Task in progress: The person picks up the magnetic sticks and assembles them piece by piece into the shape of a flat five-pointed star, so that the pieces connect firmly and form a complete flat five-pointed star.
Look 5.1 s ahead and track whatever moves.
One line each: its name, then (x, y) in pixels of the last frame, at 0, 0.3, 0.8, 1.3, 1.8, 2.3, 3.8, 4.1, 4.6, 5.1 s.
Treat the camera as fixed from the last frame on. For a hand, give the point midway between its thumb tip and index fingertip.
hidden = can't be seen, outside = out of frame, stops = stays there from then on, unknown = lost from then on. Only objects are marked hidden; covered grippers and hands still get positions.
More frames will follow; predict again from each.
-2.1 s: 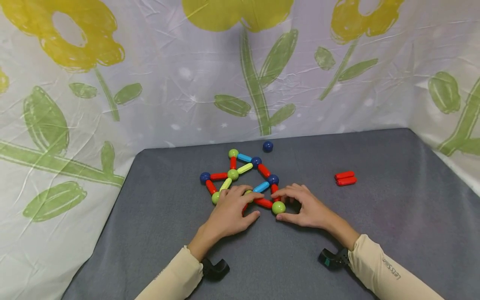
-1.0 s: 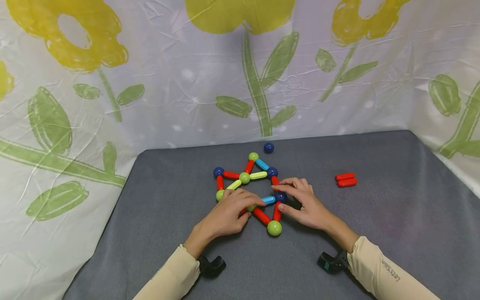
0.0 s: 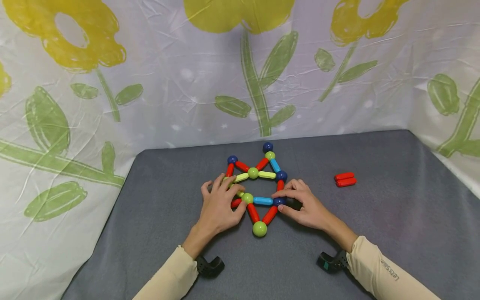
red magnetic stick: (344, 176) (344, 176) (344, 176) (343, 177) (330, 178) (308, 185) (295, 183) stops
red magnetic stick: (347, 182) (347, 182) (346, 182) (345, 182) (336, 186) hidden (325, 188) (318, 193) (299, 199) (292, 199)
right hand: (269, 201) (270, 199) (306, 176) (337, 172) (321, 176) (298, 185) (315, 188) (308, 194) (291, 200) (284, 197)

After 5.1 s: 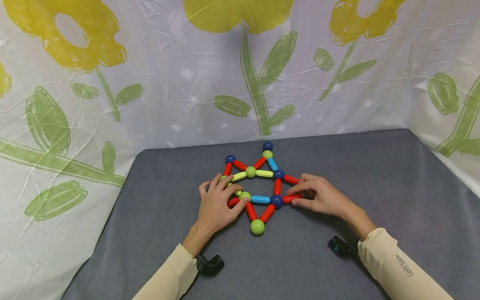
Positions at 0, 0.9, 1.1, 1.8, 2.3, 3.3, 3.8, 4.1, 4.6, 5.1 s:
magnetic stick and ball star assembly: (253, 185) (246, 188) (245, 188) (242, 188) (241, 187) (243, 185) (244, 185) (244, 185) (242, 184) (238, 187)
red magnetic stick: (292, 180) (283, 191) (279, 187) (279, 187) (279, 187) (279, 187) (279, 187) (279, 187) (279, 187) (274, 192)
red magnetic stick: (292, 198) (277, 209) (274, 204) (274, 204) (274, 204) (274, 204) (274, 204) (274, 204) (274, 204) (270, 207)
dark blue magnetic ball: (268, 147) (268, 147) (268, 147) (267, 147) (274, 154) (302, 181) (294, 193) (293, 193) (291, 195) (285, 202)
left hand: (238, 194) (227, 195) (226, 194) (223, 194) (223, 194) (224, 192) (225, 192) (225, 192) (249, 198) (260, 207)
right hand: (284, 197) (289, 177) (284, 164) (262, 149) (265, 155) (292, 181) (286, 193) (285, 194) (282, 196) (277, 203)

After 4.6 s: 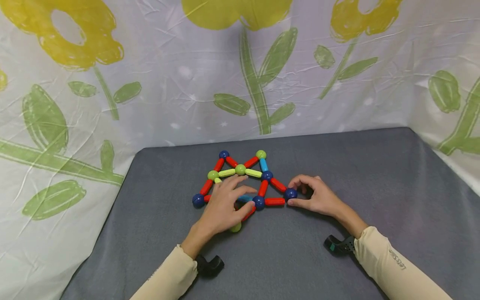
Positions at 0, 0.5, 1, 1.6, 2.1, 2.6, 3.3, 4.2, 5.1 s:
magnetic stick and ball star assembly: (241, 183) (238, 186) (237, 187) (238, 187) (248, 180) (247, 178) (260, 183) (262, 197) (260, 196)
red magnetic stick: (278, 185) (274, 191) (273, 192) (273, 192) (278, 168) (275, 162) (250, 155) (252, 166) (251, 167)
red magnetic stick: (275, 202) (269, 206) (269, 207) (269, 205) (282, 179) (281, 172) (262, 155) (266, 165) (264, 167)
dark blue magnetic ball: (290, 194) (285, 201) (284, 203) (285, 203) (292, 170) (289, 163) (254, 146) (259, 156) (257, 156)
left hand: (248, 197) (259, 206) (258, 206) (259, 205) (249, 191) (225, 179) (242, 189) (244, 200) (242, 201)
right hand: (282, 195) (277, 203) (276, 204) (276, 204) (293, 177) (268, 192) (280, 179) (268, 199) (268, 194)

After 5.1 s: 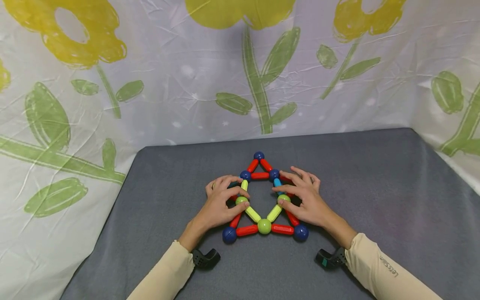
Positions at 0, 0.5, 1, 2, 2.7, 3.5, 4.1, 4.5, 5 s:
left hand: (243, 200) (247, 205) (245, 205) (243, 205) (243, 206) (229, 184) (222, 184) (223, 189) (220, 190)
right hand: (270, 194) (274, 190) (273, 192) (273, 193) (273, 192) (292, 172) (297, 172) (289, 182) (289, 183)

